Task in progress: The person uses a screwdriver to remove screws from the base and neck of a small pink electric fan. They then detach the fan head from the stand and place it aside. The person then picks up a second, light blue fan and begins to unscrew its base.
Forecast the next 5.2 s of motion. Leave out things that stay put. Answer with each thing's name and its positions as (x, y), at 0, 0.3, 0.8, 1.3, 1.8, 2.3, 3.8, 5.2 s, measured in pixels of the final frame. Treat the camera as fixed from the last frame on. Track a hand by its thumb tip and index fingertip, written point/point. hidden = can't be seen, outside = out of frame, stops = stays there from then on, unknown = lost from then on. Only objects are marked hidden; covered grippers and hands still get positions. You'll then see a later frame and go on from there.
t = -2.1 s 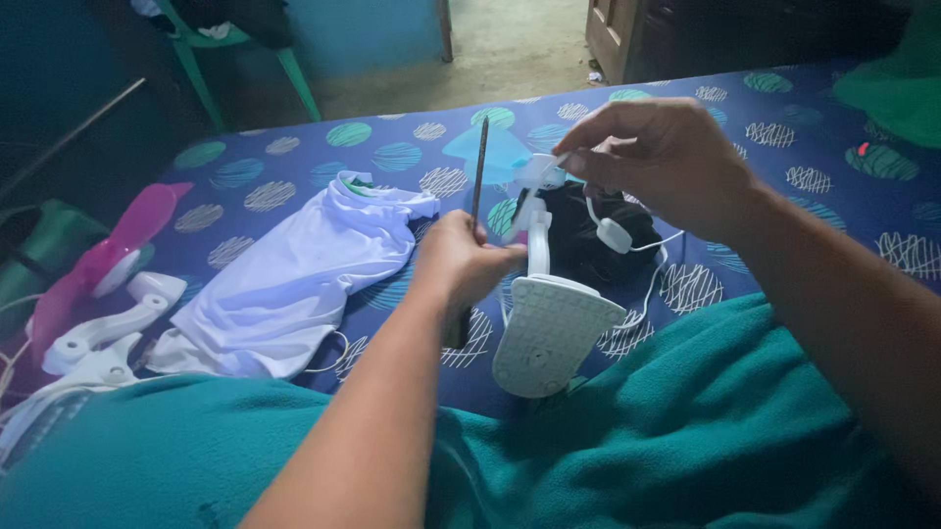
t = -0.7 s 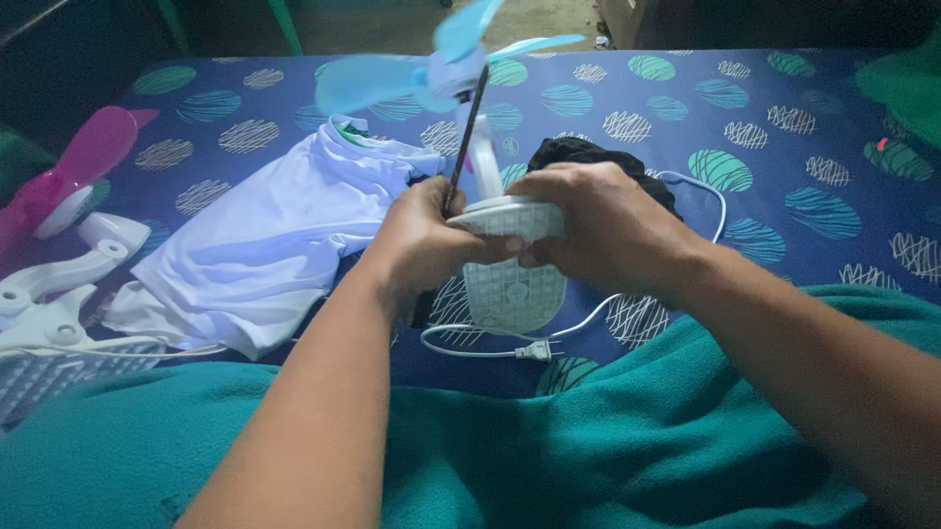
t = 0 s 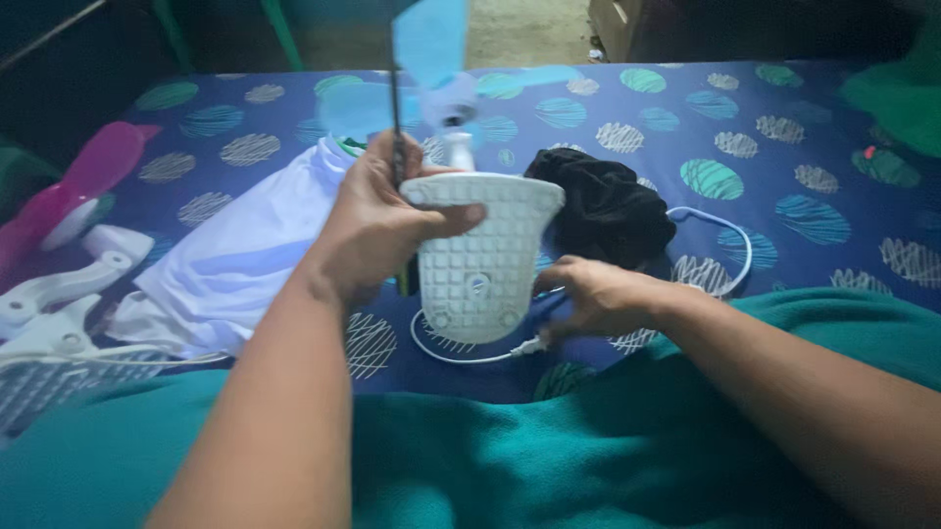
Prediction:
white clip fan with light blue blades: (468, 184) (503, 180) (521, 169) (508, 165) (511, 207) (514, 227) (517, 231) (526, 237)
long screwdriver with black and yellow handle: (400, 169) (425, 151) (421, 143) (391, 136) (441, 182) (442, 183) (488, 202) (466, 228)
left hand: (477, 215)/(422, 171) (504, 221)/(444, 170) (507, 211)/(443, 159) (478, 185)/(416, 151) (505, 255)/(469, 215) (505, 199)/(469, 186) (530, 292)/(497, 227) (537, 300)/(473, 244)
right hand: (548, 343)/(532, 292) (560, 319)/(536, 272) (658, 135)/(688, 75) (490, 314)/(474, 283) (665, 254)/(673, 250) (577, 199)/(571, 199) (522, 189)/(500, 214) (510, 221)/(516, 234)

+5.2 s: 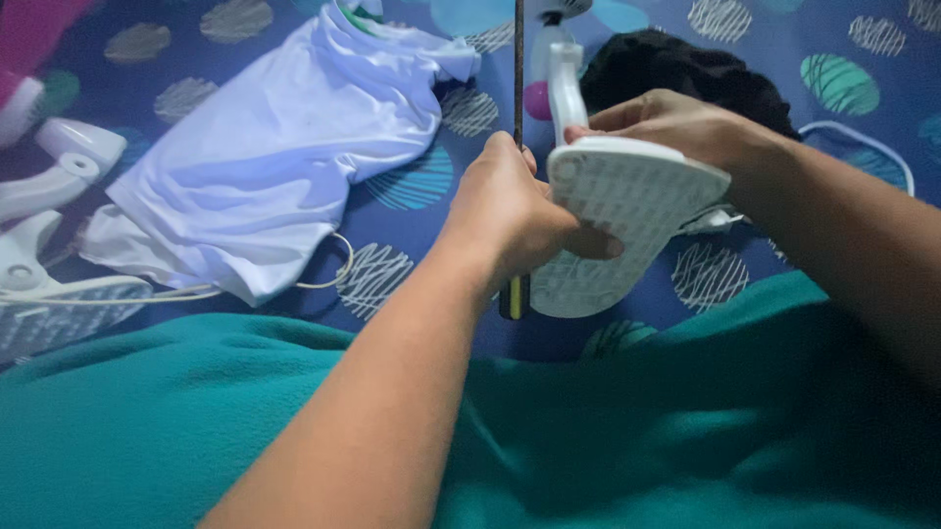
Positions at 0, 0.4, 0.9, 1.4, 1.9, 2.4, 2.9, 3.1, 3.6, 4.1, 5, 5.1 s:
white clip fan with light blue blades: (595, 162) (590, 190) (587, 193) (589, 199) (585, 198) (587, 206) (586, 191) (591, 177) (578, 177) (543, 176) (539, 146) (534, 145)
long screwdriver with black and yellow handle: (518, 147) (525, 164) (523, 159) (474, 175) (486, 167) (587, 128) (638, 67) (657, 108) (745, 125) (771, 143) (735, 149) (740, 137)
left hand: (611, 255)/(523, 169) (599, 276)/(515, 188) (612, 262)/(544, 194) (557, 104)/(518, 135) (508, 84)/(530, 118) (529, 79)/(549, 112) (534, 86)/(527, 121) (577, 142)/(564, 182) (568, 183)/(559, 199) (545, 187)/(551, 184) (564, 164)/(502, 120) (569, 192)/(487, 122)
right hand: (575, 136)/(575, 154) (559, 159)/(582, 162) (559, 164)/(575, 167) (561, 165)/(586, 161) (589, 135)/(601, 140) (575, 142)/(575, 161) (624, 96)/(634, 116) (662, 123)/(660, 127) (776, 133)/(766, 131) (798, 157)/(779, 148) (751, 152)/(733, 138) (754, 143)/(737, 131)

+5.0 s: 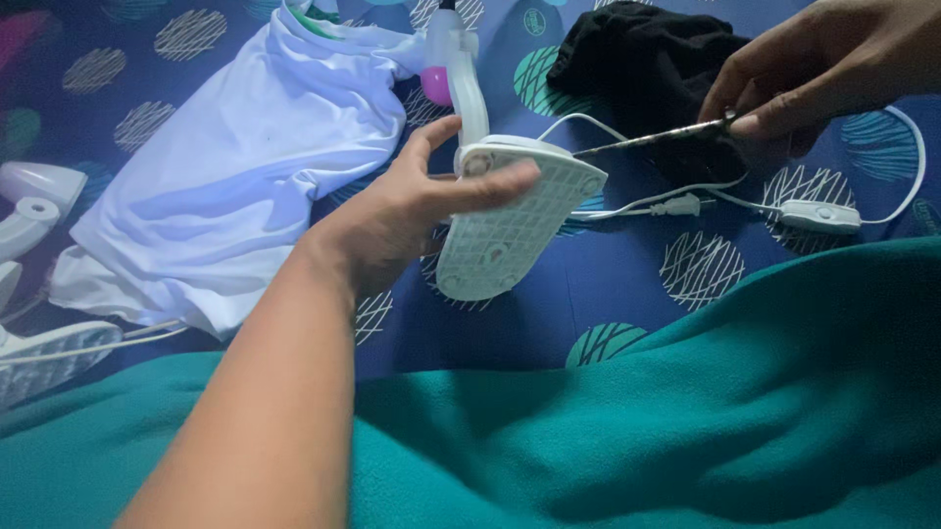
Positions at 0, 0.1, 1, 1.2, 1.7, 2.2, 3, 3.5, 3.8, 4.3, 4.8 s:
white clip fan with light blue blades: (493, 154) (489, 152) (440, 99) (426, 98) (403, 94) (459, 108) (471, 136) (458, 139) (462, 158) (442, 174) (429, 200)
long screwdriver with black and yellow handle: (720, 126) (724, 114) (721, 41) (723, 41) (719, 49) (677, 102) (678, 147) (677, 151) (694, 149) (675, 170) (656, 177)
left hand: (509, 180)/(460, 123) (523, 205)/(445, 127) (379, 77)/(454, 46) (352, 74)/(442, 34) (308, 76)/(420, 34) (415, 99)/(469, 81) (464, 138)/(470, 146) (440, 127)/(471, 159) (435, 158)/(463, 190) (421, 182)/(419, 201) (426, 204)/(432, 224)
right hand: (737, 130)/(718, 114) (739, 120)/(722, 105) (724, 106)/(715, 97) (720, 108)/(715, 99) (710, 113)/(711, 108) (685, 125)/(694, 124) (690, 155)/(674, 154) (693, 155)/(673, 158) (713, 160)/(687, 149) (699, 165)/(685, 165) (686, 162)/(667, 172)

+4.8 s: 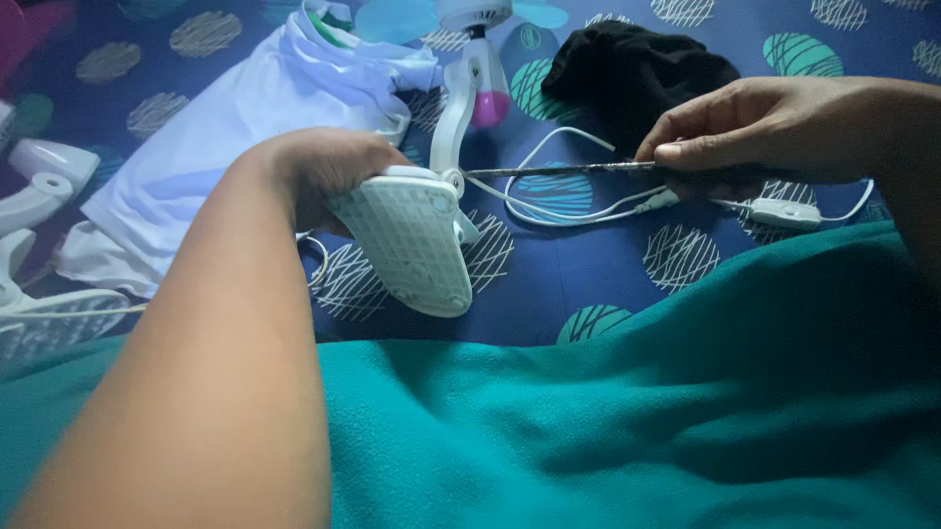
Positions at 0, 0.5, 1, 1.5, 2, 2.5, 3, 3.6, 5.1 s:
white clip fan with light blue blades: (434, 176) (433, 176) (432, 176) (433, 174) (432, 174) (432, 175) (432, 172) (514, 172) (523, 140)
long screwdriver with black and yellow handle: (640, 166) (637, 171) (631, 173) (632, 176) (633, 172) (631, 174) (628, 175) (670, 126) (649, 90)
left hand: (431, 179)/(435, 201) (420, 176)/(429, 195) (421, 175)/(429, 195) (424, 181)/(429, 200) (423, 175)/(428, 196) (419, 174)/(423, 193) (421, 178)/(426, 194) (493, 207)/(503, 202) (517, 86)/(503, 92)
right hand: (666, 151)/(650, 164) (659, 159)/(641, 166) (653, 165)/(634, 170) (655, 165)/(637, 171) (653, 162)/(635, 169) (654, 163)/(634, 168) (652, 164)/(632, 169) (699, 120)/(681, 139) (644, 105)/(635, 126)

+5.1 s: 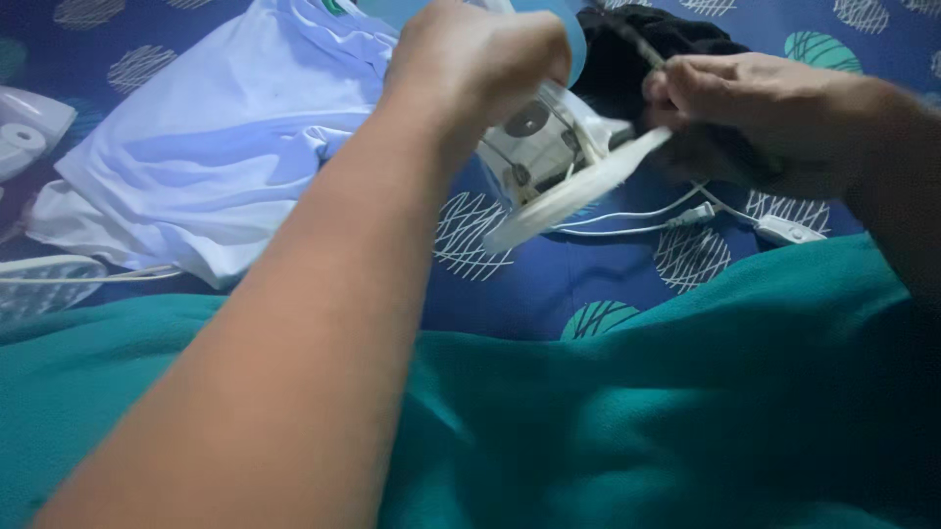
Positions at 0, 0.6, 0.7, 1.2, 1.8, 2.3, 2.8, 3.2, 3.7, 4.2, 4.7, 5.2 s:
white clip fan with light blue blades: (544, 125) (569, 126) (550, 130) (517, 101) (574, 146) (571, 116) (563, 155) (530, 144) (524, 147) (501, 123) (506, 113) (505, 98)
long screwdriver with black and yellow handle: (676, 81) (629, 134) (623, 124) (680, 96) (641, 95) (653, 80) (622, 112) (603, 126) (715, 117) (724, 129) (712, 129) (714, 121)
left hand: (544, 65)/(526, 71) (596, 132)/(570, 96) (573, 159)/(541, 110) (516, 134)/(504, 98) (538, 225)/(571, 150) (473, 74)/(421, 53) (544, 95)/(510, 26) (515, 105)/(487, 97) (525, 85)/(531, 115) (493, 97)/(517, 116) (497, 91)/(527, 106) (497, 89)/(517, 95)
right hand: (671, 96)/(656, 119) (632, 186)/(587, 176) (616, 189)/(598, 175) (657, 132)/(651, 135) (597, 193)/(613, 134) (611, 143)/(580, 130) (596, 206)/(573, 170) (574, 203)/(581, 177) (725, 144)/(697, 147) (769, 142)/(734, 138) (749, 137)/(720, 131) (761, 137)/(726, 127)

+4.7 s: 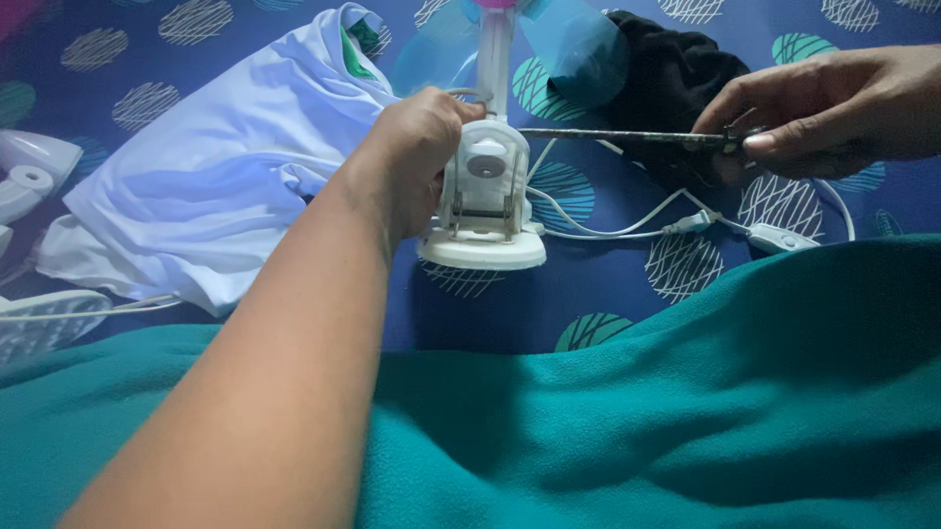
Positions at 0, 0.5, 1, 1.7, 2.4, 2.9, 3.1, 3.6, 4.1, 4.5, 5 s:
white clip fan with light blue blades: (490, 135) (487, 122) (490, 119) (491, 139) (499, 160) (496, 153) (493, 146) (492, 170) (494, 168) (492, 155) (489, 161)
long screwdriver with black and yellow handle: (698, 140) (699, 131) (700, 133) (690, 146) (678, 154) (681, 137) (692, 156) (672, 188) (667, 170) (662, 187) (663, 176)
left hand: (480, 115)/(510, 128) (479, 114)/(499, 119) (474, 110)/(497, 109) (483, 123)/(508, 136) (494, 147)/(524, 156) (488, 141)/(507, 150) (486, 139)/(509, 149) (484, 160)/(514, 165) (482, 160)/(511, 166) (482, 161)/(510, 169) (487, 155)/(512, 167)
right hand: (735, 147)/(708, 141) (747, 146)/(713, 136) (748, 142)/(714, 133) (730, 142)/(690, 165) (709, 132)/(694, 155) (724, 131)/(704, 128) (704, 131)/(689, 189) (695, 200)/(702, 225) (689, 198)/(666, 175) (703, 184)/(671, 192) (694, 191)/(668, 175)

